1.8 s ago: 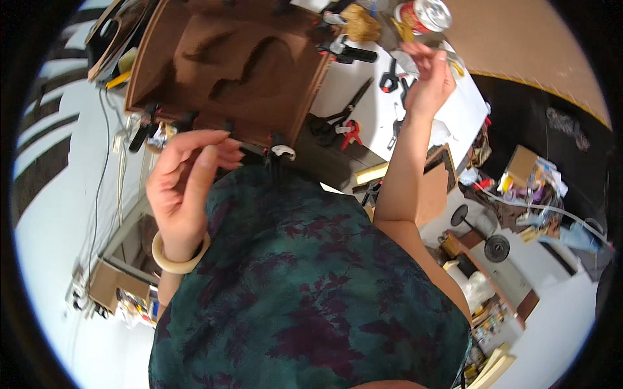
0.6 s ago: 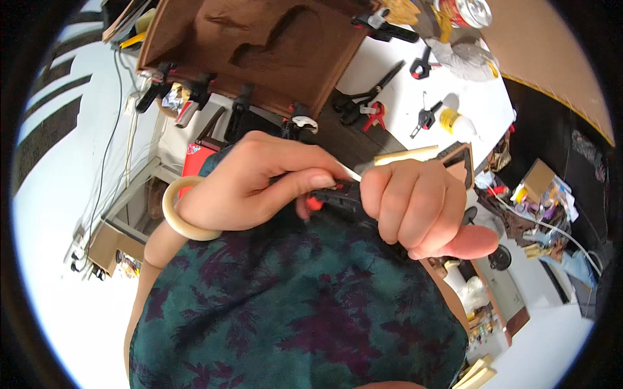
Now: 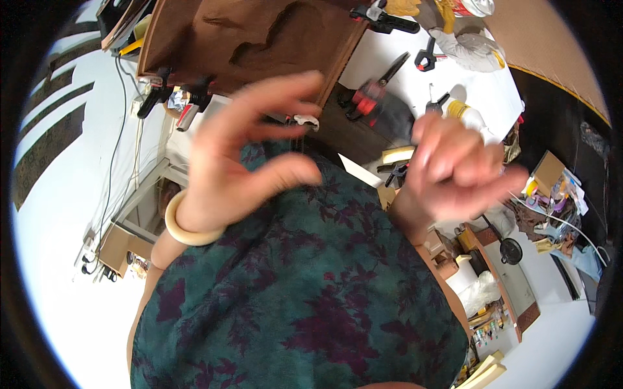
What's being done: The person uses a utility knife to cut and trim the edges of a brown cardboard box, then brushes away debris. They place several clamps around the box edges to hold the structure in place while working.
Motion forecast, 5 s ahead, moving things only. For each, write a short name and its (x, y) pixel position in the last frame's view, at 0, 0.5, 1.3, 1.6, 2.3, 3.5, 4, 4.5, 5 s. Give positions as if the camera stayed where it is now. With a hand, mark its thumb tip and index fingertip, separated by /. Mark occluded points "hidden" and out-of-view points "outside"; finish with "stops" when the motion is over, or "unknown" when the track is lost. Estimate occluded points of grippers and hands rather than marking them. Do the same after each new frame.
black spring clamp with red tips: (385, 110) (338, 77) (348, 85) stops
black spring clamp with labeled handle: (435, 106) (435, 106) (450, 104) (287, 113) outside outside stops
black spring clamp with labeled handle: (426, 56) (426, 56) (426, 56) hidden hidden (434, 57) (230, 133) (70, 65) (126, 49)
left hand: (321, 177)/(306, 80) (232, 119)/(238, 87) (244, 116)/(260, 97) (285, 117)/(320, 100) (94, 95)/(98, 77) (114, 81)/(128, 63) (209, 114)/(274, 69) (78, 103)/(93, 85) (69, 126)/(78, 110)
right hand: (521, 187)/(455, 182) (345, 43)/(338, 73) (445, 101)/(453, 99) (327, 201)/(397, 60) outside (418, 56)/(444, 69) (235, 194)/(244, 33) unknown

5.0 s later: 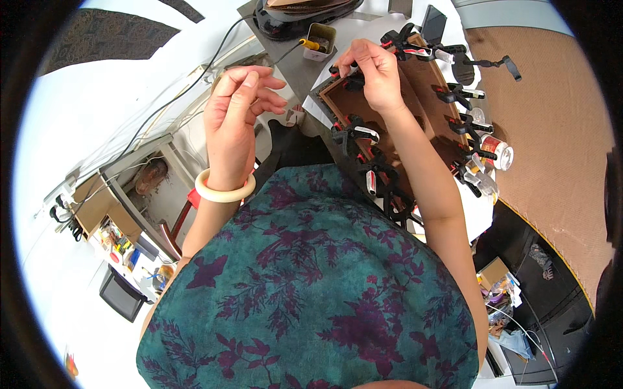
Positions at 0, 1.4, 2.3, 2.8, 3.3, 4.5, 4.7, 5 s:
red spring clamp: hidden (442, 219) (444, 246) (458, 194) (457, 192) stops
black spring clamp with red tips: (441, 264) (441, 264) hidden hidden hidden (440, 250) (441, 237) (458, 196)
left hand: (246, 77)/(267, 72) (432, 190)/(435, 189) (435, 240)/(439, 231) (438, 208)/(440, 196) (433, 211)/(437, 199) (440, 221)/(443, 213) (443, 243)/(448, 232) (442, 186)/(448, 169)
right hand: (352, 46)/(341, 60) (433, 219)/(440, 217) (438, 270)/(465, 243) (466, 198)/(466, 191) (466, 191)/(463, 181) (431, 257)/(451, 250) (437, 251)/(468, 235) (527, 222)/(499, 172)

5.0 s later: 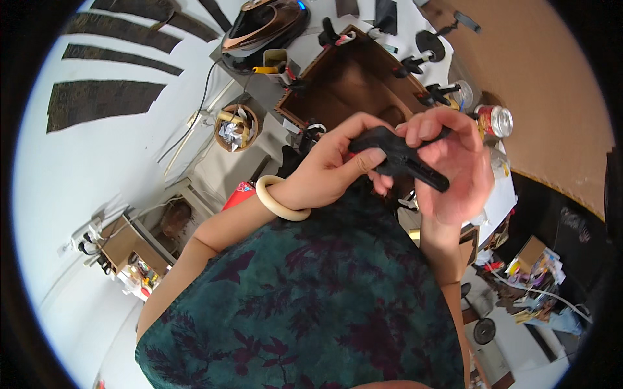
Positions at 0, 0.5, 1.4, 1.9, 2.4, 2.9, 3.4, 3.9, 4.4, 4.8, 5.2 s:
black spring clamp with labeled handle: (333, 36) (334, 37) (336, 38) (345, 30) (348, 35) (348, 35) (348, 35) (348, 35) hidden hidden hidden
black spring clamp with red tips: (397, 154) (312, 66) (315, 57) stops
left hand: (382, 151)/(391, 134) (239, 114)/(237, 99) unknown
right hand: (498, 154)/(434, 109) (311, 25)/(305, 45) outside/(322, 22) outside/(331, 13) outside/(335, 3) (276, 72)/(268, 73) (283, 47)/(274, 76) (280, 67)/(273, 68) (443, 225)/(446, 222) (419, 221)/(428, 220) (424, 167)/(439, 177)

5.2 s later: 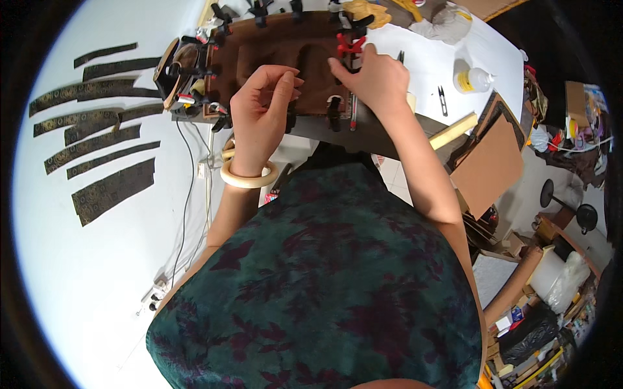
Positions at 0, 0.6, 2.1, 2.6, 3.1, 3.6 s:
red spring clamp: (349, 45) (349, 45) (363, 43) (416, 159) (491, 215) hidden
left hand: (290, 75)/(297, 72) (237, 82)/(246, 78) (258, 82)/(271, 76) (406, 175)/(419, 162) (503, 210)/(503, 207) (504, 206)/(502, 208)
right hand: (333, 64)/(367, 61) (345, 75)/(378, 72) (359, 54)/(389, 61) (397, 170)/(433, 154) (487, 211)/(484, 213) (511, 254)/(513, 255)

